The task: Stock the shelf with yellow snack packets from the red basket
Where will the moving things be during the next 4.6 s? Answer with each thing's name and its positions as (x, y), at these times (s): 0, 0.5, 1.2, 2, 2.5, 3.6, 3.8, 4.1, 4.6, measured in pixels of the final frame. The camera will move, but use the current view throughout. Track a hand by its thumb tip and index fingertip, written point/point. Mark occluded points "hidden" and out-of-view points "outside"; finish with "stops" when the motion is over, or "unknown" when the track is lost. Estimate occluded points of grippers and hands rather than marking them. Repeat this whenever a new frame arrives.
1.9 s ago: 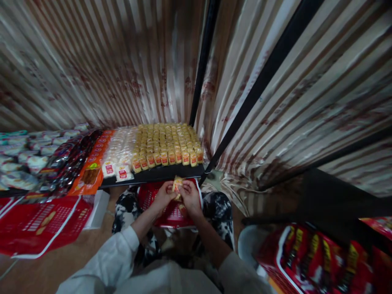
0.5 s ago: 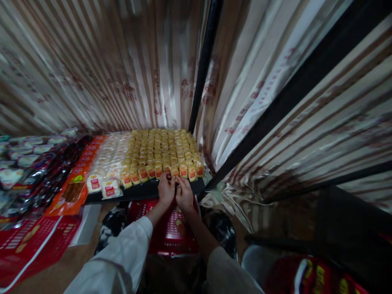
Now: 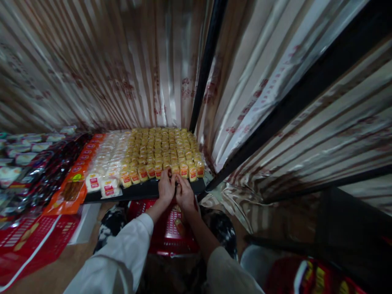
left hand: (173, 175)/(171, 169) (174, 173)/(172, 167) (175, 172)/(175, 167) (173, 178)/(173, 173) (173, 179)/(173, 175) (175, 181)/(177, 177) stops
right hand: (180, 185)/(176, 174) (179, 186)/(178, 172) (178, 187)/(178, 172) (181, 185)/(181, 172) (185, 188)/(182, 179) (188, 184)/(188, 173) (189, 185)/(187, 174) (188, 184)/(187, 172) (185, 184)/(185, 173)

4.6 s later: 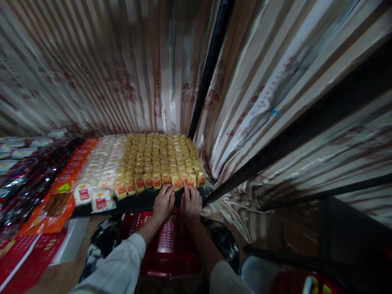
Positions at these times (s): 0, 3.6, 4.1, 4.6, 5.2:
yellow snack packet: hidden (160, 225) (166, 200) (167, 189) (167, 184)
left hand: (172, 193)/(177, 187) (161, 243)/(159, 238) (161, 206)/(162, 200) (164, 187)/(162, 182) (162, 187)/(162, 187)
right hand: (184, 195)/(185, 183) (157, 249)/(160, 238) (166, 210)/(167, 202) (170, 201)/(168, 190) (170, 200)/(167, 187)

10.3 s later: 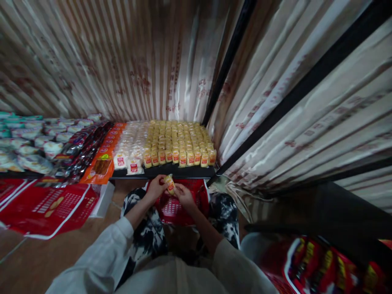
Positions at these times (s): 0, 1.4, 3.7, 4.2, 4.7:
yellow snack packet: (170, 185) (176, 159) stops
left hand: (170, 184)/(168, 179) (175, 162)/(174, 162) unknown
right hand: (172, 187)/(171, 186) (184, 170)/(182, 161) unknown

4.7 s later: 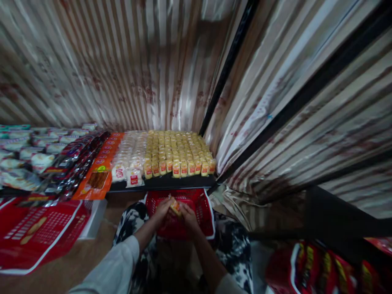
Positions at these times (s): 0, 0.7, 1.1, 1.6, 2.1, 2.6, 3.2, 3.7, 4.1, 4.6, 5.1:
yellow snack packet: (175, 208) (170, 207) (165, 180) (168, 170) (169, 169) (170, 169) (170, 168) (170, 168) (170, 167) (164, 166) (164, 166)
left hand: (174, 195)/(175, 203) (172, 204)/(169, 203) (165, 179)/(163, 172) (167, 170)/(167, 164) (167, 168)/(167, 161) (168, 169)/(168, 160) (169, 166)/(169, 158) (170, 167)/(169, 158) (168, 170)/(168, 161) (168, 175)/(171, 168) (168, 181)/(171, 168)
right hand: (179, 204)/(176, 203) (176, 207)/(173, 205) (176, 193)/(176, 186) (178, 184)/(176, 174) (179, 183)/(177, 171) stops

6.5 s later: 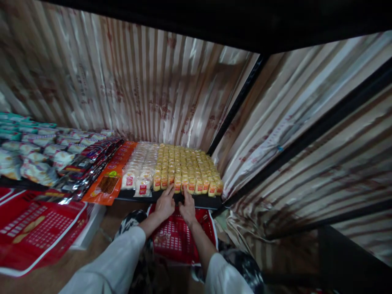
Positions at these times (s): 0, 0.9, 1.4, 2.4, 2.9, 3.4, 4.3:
left hand: (171, 201)/(175, 187) (170, 201)/(176, 187) (171, 201)/(177, 187) (161, 221)/(170, 218) (140, 249)/(148, 249) (124, 246)/(135, 242) (140, 190)/(137, 183)
right hand: (181, 204)/(183, 186) (180, 206)/(180, 187) (179, 206)/(180, 186) (168, 229)/(167, 215) (146, 250)/(142, 241) (131, 251)/(128, 241) (160, 204)/(159, 200)

